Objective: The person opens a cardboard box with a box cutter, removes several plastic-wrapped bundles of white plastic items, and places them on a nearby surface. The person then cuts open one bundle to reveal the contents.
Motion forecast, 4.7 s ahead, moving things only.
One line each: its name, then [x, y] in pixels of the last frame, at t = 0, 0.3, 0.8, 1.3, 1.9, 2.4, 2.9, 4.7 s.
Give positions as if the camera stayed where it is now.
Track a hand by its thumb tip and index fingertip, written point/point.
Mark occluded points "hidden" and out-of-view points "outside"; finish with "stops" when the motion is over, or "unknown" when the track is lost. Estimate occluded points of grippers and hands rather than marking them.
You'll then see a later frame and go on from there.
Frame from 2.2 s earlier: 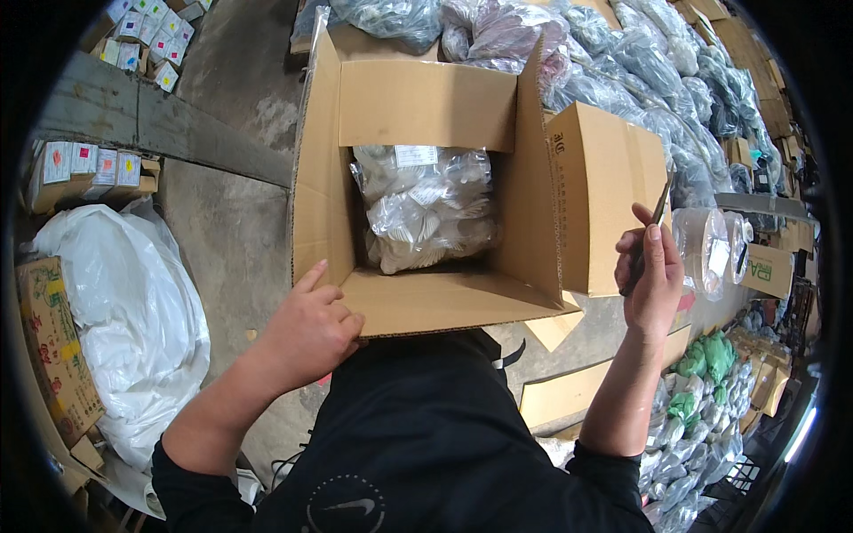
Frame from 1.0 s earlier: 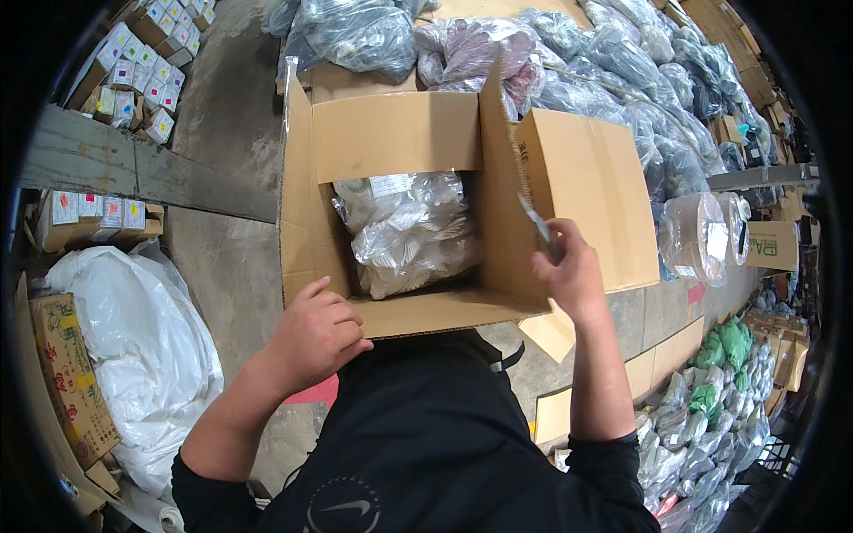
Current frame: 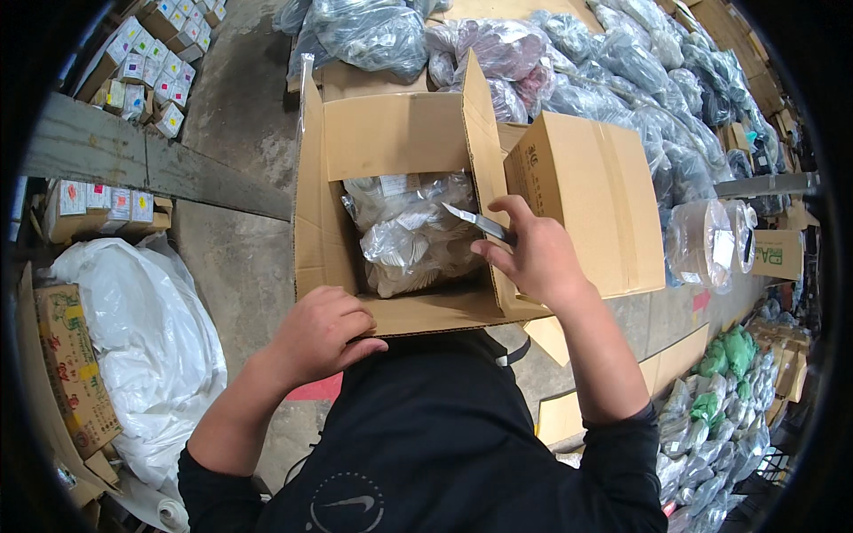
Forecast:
open cardboard box: [407, 217] [407, 216] [415, 213] [418, 213] [413, 219] [416, 201] stops
box cutter knife: [485, 225] [558, 222] [596, 220] [623, 219] [618, 220] [619, 219] stops
plastic-wrapped bundle of white items: [405, 200] [405, 200] [405, 200] [405, 200] [405, 200] [405, 200] [402, 159] [399, 158]
left hand: [382, 348]/[362, 335] [367, 345]/[352, 335] [369, 332]/[358, 315] [424, 171]/[416, 169] [375, 172]/[373, 190] [349, 78]/[363, 98] [429, 225]/[433, 184] [355, 122]/[347, 123]
right hand: [492, 246]/[510, 223] [546, 241]/[558, 224] [575, 228]/[578, 226] [620, 208]/[616, 195] [616, 210]/[611, 199] stops

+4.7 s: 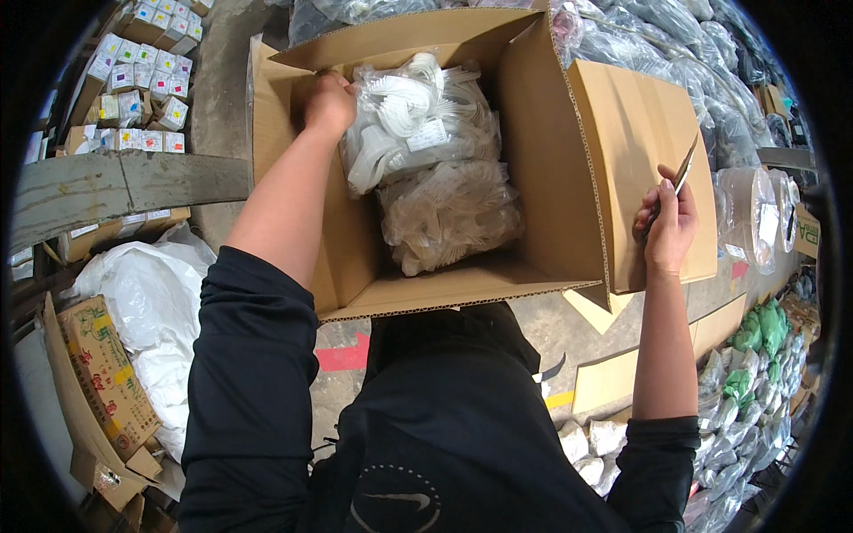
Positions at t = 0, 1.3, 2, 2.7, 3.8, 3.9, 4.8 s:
plastic-wrapped bundle of white items: [411, 123] [414, 127] [403, 125] [419, 116] [441, 181] [453, 194] [450, 237]
plastic-wrapped bundle of white items: hidden hidden hidden hidden [437, 104] [437, 104] [429, 121]
left hand: [356, 87]/[347, 90] [437, 185]/[442, 174] [376, 80]/[407, 78] [463, 167]/[455, 134] [420, 181]/[436, 152] [420, 191]/[439, 156] [443, 123]/[431, 126]

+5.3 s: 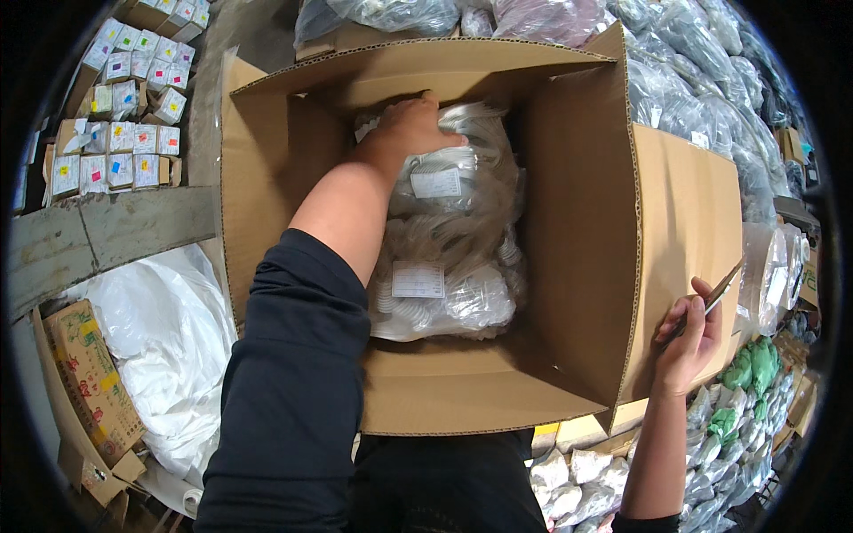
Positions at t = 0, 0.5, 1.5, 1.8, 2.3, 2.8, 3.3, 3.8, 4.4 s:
box cutter knife: [704, 302] [707, 290] [702, 289] [707, 281] [704, 272] [728, 387] [711, 413] [637, 448] [604, 421]
plastic-wrapped bundle of white items: [440, 290] [440, 290] [440, 290] [440, 290] [440, 290] [440, 290] [440, 290] [445, 284] [391, 273]
plastic-wrapped bundle of white items: [437, 163] [436, 169] [440, 257] [445, 193] [374, 338] [758, 326] [672, 376] stops
left hand: [460, 145]/[432, 111] [460, 184]/[454, 153] [473, 281]/[482, 264] [439, 203]/[438, 167] unknown
right hand: [699, 296]/[693, 281] [694, 292]/[688, 279] [694, 285]/[689, 270] [693, 283]/[686, 269] [688, 276]/[680, 263] [742, 371]/[741, 353] [720, 407]/[721, 389] [646, 440]/[646, 426] [610, 413]/[607, 403]

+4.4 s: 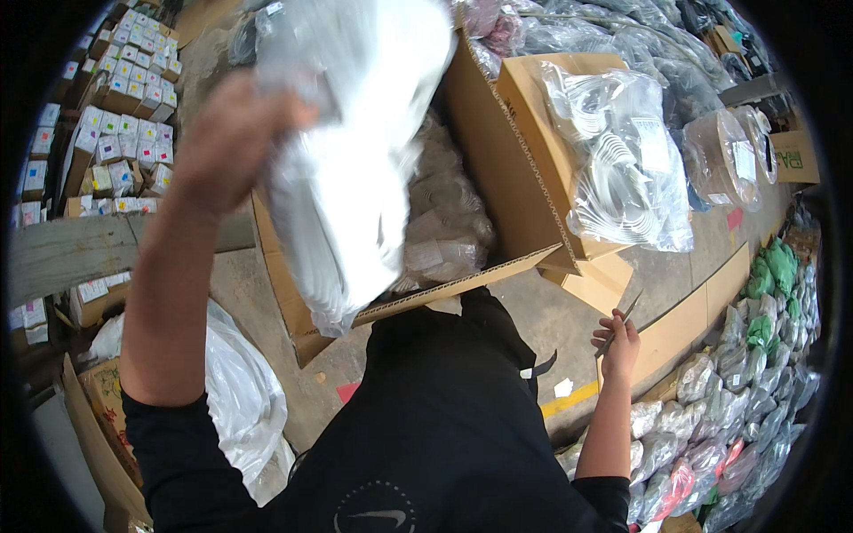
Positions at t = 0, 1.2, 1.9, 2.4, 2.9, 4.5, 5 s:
box cutter knife: [617, 328] [718, 273] [582, 356] [608, 361] [606, 379] [588, 346] [592, 341]
plastic-wrapped bundle of white items: [349, 160] [616, 137] stops
plastic-wrapped bundle of white items: [440, 253] [440, 253] [433, 264] [434, 262] [394, 135] hidden [383, 138]
plastic-wrapped bundle of white items: hidden [418, 207] [418, 207] [418, 207] [418, 207] [353, 126] [478, 116]
left hand: [307, 105]/[321, 109] [497, 126]/[455, 137] [436, 259]/[430, 240] [434, 267]/[442, 241] [387, 128]/[392, 109] [318, 31]/[317, 15] unknown
right hand: [618, 317]/[613, 311] [719, 262]/[712, 237] [576, 359]/[577, 345] [601, 364]/[600, 356] [598, 382]/[599, 374] [582, 345]/[582, 339] [585, 345]/[585, 339]

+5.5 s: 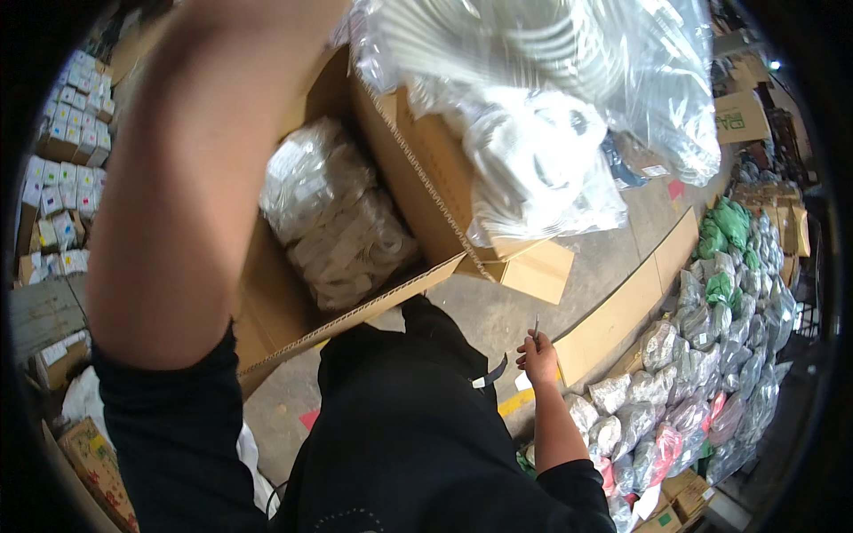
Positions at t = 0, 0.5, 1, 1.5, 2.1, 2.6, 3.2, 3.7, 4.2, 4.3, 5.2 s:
box cutter knife: [536, 337] [549, 339] [674, 293] [513, 236] [522, 350] [529, 363] [509, 334] [523, 330] [526, 319] [525, 320] [522, 340]
plastic-wrapped bundle of white items: [458, 122] [546, 124] [534, 124] stops
plastic-wrapped bundle of white items: [353, 253] [353, 253] [353, 253] [353, 253] [356, 243] [345, 257] [302, 278] [310, 273] [304, 279] [305, 280] [333, 242]
right hand: [528, 341]/[529, 334] [542, 339]/[542, 330] [675, 287]/[668, 255] [511, 261]/[485, 249] [518, 370]/[517, 351] [526, 377]/[525, 364] [506, 349]/[504, 337] [519, 346]/[518, 335] [523, 335]/[521, 324] [522, 336]/[520, 325] [518, 353]/[516, 341]

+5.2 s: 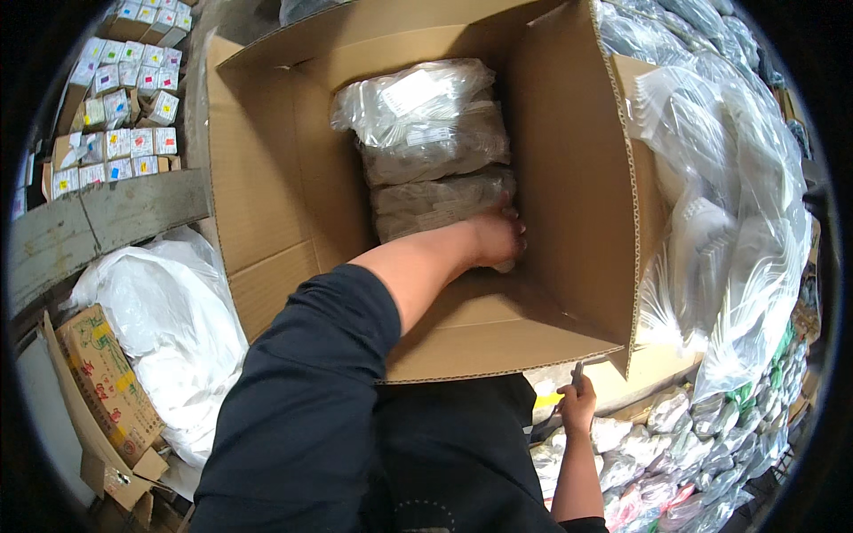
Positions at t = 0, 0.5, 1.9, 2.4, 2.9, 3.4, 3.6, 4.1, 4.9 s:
box cutter knife: [577, 377] [585, 388] [603, 409] [578, 374] [567, 369] hidden hidden hidden [582, 388]
plastic-wrapped bundle of white items: [412, 96] [416, 94] [444, 252] [444, 252] hidden hidden hidden hidden hidden
plastic-wrapped bundle of white items: [435, 144] [435, 144] [438, 131] [434, 135] [448, 238] stops
plastic-wrapped bundle of white items: hidden hidden hidden hidden [428, 122] [428, 122] [430, 117] [432, 124] [419, 183]
left hand: [504, 245]/[512, 241] [423, 126]/[411, 62] [444, 112]/[425, 78] [455, 137]/[444, 104] [474, 235]/[469, 198] [465, 157]/[443, 156] [441, 106]/[424, 81] [466, 127]/[439, 98] [449, 188]/[449, 177]
right hand: [568, 388]/[571, 375] [575, 400]/[582, 385] [576, 395]/[585, 387] [569, 384]/[570, 372] [560, 376]/[562, 362] [570, 379]/[567, 384] [570, 382]/[573, 379] [583, 392]/[579, 403] [573, 388]/[571, 383]

